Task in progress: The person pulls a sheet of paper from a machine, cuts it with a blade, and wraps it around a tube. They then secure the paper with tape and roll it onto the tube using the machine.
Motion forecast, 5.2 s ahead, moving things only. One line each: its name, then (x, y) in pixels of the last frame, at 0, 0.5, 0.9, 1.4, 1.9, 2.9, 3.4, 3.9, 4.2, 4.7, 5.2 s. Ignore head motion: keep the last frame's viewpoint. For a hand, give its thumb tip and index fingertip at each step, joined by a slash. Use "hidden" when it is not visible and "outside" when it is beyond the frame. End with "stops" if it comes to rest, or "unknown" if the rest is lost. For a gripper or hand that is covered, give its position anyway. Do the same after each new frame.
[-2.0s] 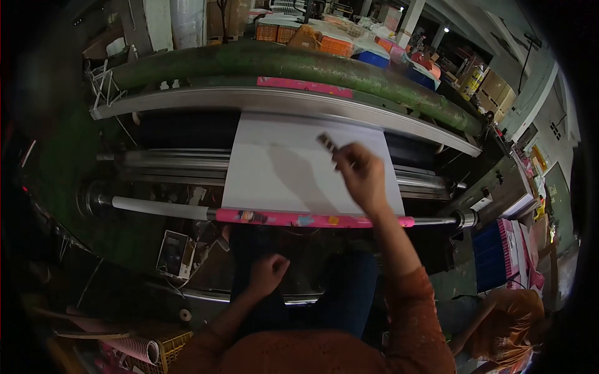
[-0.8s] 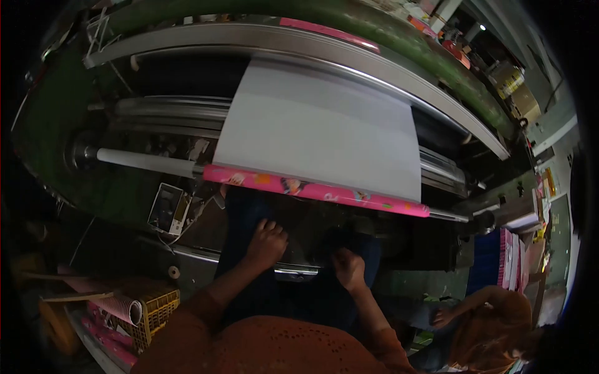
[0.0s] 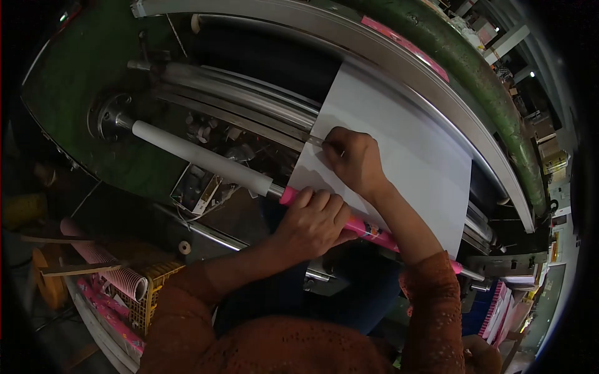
small metal blade: (315, 141) (345, 162) (420, 246) (456, 298) (461, 322) hidden hidden hidden hidden hidden (523, 133)
white-backed paper sheet: (402, 154) (402, 154) (402, 154) (402, 154) (402, 154) (385, 160) (397, 165) (394, 150) (395, 156) (393, 164) (407, 164)
pink wrapping paper roll: (372, 231) (390, 240) (401, 247) (476, 281) (507, 297) (480, 355) outside hidden hidden hidden hidden
pink wrapping paper roll: hidden hidden hidden hidden hidden hidden hidden (372, 215) (377, 223) (377, 232) (406, 246)
left hand: (351, 231)/(337, 209) (335, 232)/(334, 208) (312, 218)/(329, 203) (438, 262)/(442, 256) (483, 286)/(493, 279) (313, 217)/(319, 216) (323, 230)/(330, 225) (380, 244)/(394, 229) (386, 245)/(389, 230) (398, 233)/(384, 224) (405, 238)/(415, 219)
right hand: (329, 148)/(330, 146) (359, 168)/(358, 165) (485, 242)/(486, 241) (452, 305)/(451, 305) (456, 326)/(453, 326) (429, 264)/(424, 265) (453, 279)/(460, 277) (446, 241)/(451, 237) (408, 246)/(420, 243) (413, 235)/(421, 242) (434, 191)/(441, 189)

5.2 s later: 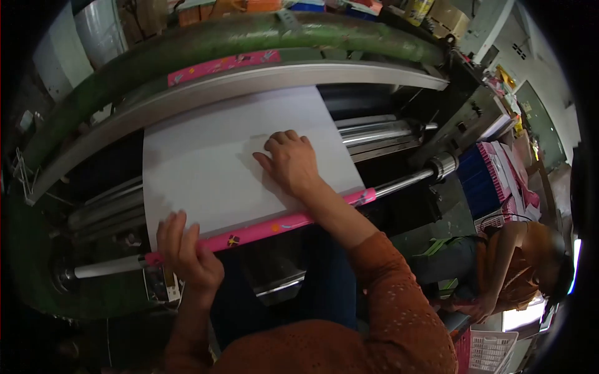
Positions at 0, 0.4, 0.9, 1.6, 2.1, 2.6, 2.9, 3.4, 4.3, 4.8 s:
small metal blade: (288, 21) (288, 21) (288, 21) (198, 192) hidden hidden hidden (141, 208) (296, 163) (379, 145)
pink wrapping paper roll: (262, 230) (260, 227) (259, 228) (261, 219) (261, 219) (261, 219) (261, 219) (225, 242) (234, 235) (283, 222)
left hand: (212, 239)/(201, 220) (216, 227)/(199, 202) (249, 259)/(239, 242) (242, 272)/(244, 267) (259, 265)/(254, 258) (247, 269)/(241, 263) (247, 268)/(242, 265) (216, 266)/(198, 250) (212, 257)/(195, 244) (201, 253)/(194, 238)
right hand: (260, 160)/(269, 150) (266, 211)/(271, 189) (261, 189)/(266, 163) (227, 187)/(228, 185) (303, 263)/(303, 258) (309, 265)/(309, 259) (306, 265)/(307, 261) (160, 204)/(161, 200) (162, 207)/(160, 208) (388, 155)/(391, 151)

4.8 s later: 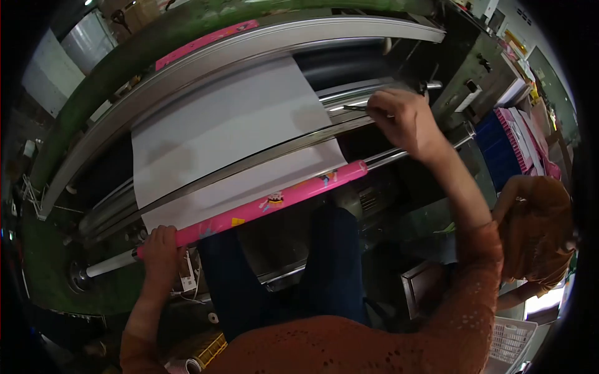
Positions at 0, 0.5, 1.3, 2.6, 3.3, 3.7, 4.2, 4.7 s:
small metal blade: (356, 108) (309, 76) (220, 35) outside stops
white-backed paper sheet: (225, 126) (225, 126) (225, 126) (218, 131) (222, 137) (229, 142) (224, 141) (224, 141)
pink wrapping paper roll: (257, 208) (455, 140) (502, 286) hidden hidden hidden hidden hidden
pink wrapping paper roll: hidden hidden hidden (232, 193) (237, 205) (242, 210) (249, 211) (242, 212)
left hand: (187, 244)/(177, 230) (418, 139)/(416, 138) (201, 231)/(202, 222) (161, 262)/(163, 252) (222, 226)/(205, 217) (207, 213)/(200, 220) (169, 213)/(168, 200) (216, 229)/(197, 206)
right hand: (372, 119)/(375, 114) (411, 237)/(413, 237) (227, 43)/(236, 45) (304, 159)/(305, 152) (245, 209)/(250, 197) (246, 196)/(258, 194) (234, 160)/(244, 149) (226, 177)/(231, 145)

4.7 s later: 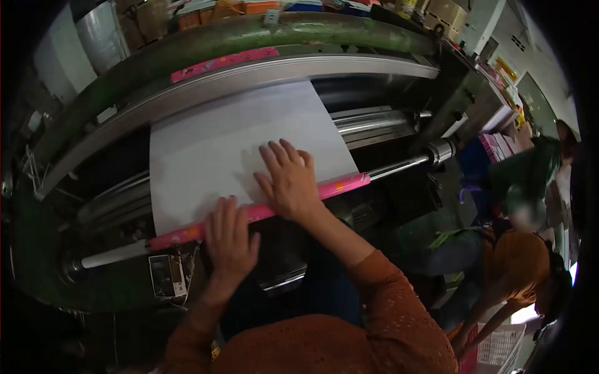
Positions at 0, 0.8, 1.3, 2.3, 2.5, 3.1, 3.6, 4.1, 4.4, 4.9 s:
small metal blade: (271, 18) (271, 17) (241, 256) hidden hidden (146, 202) (193, 187) (389, 166) (368, 228) (345, 179)
pink wrapping paper roll: (262, 211) (258, 208) (258, 208) (258, 208) (258, 208) (236, 220) (249, 222) (277, 211) (359, 178) (446, 149)
left hand: (245, 220)/(233, 197) (249, 269)/(241, 260) (248, 258)/(251, 255) (254, 266)/(249, 262) (253, 264)/(247, 261) (204, 239)/(187, 226) (209, 243)/(193, 228) (199, 243)/(193, 227) (323, 198)/(319, 188) (435, 168)/(439, 151)
right hand: (260, 175)/(268, 148) (278, 23)/(292, 34) (256, 251)/(258, 251) (297, 262)/(296, 258) (286, 259)/(284, 256) (163, 194)/(163, 192) (209, 182)/(208, 181) (370, 169)/(373, 165) (368, 236)/(370, 234) (385, 251)/(387, 251)

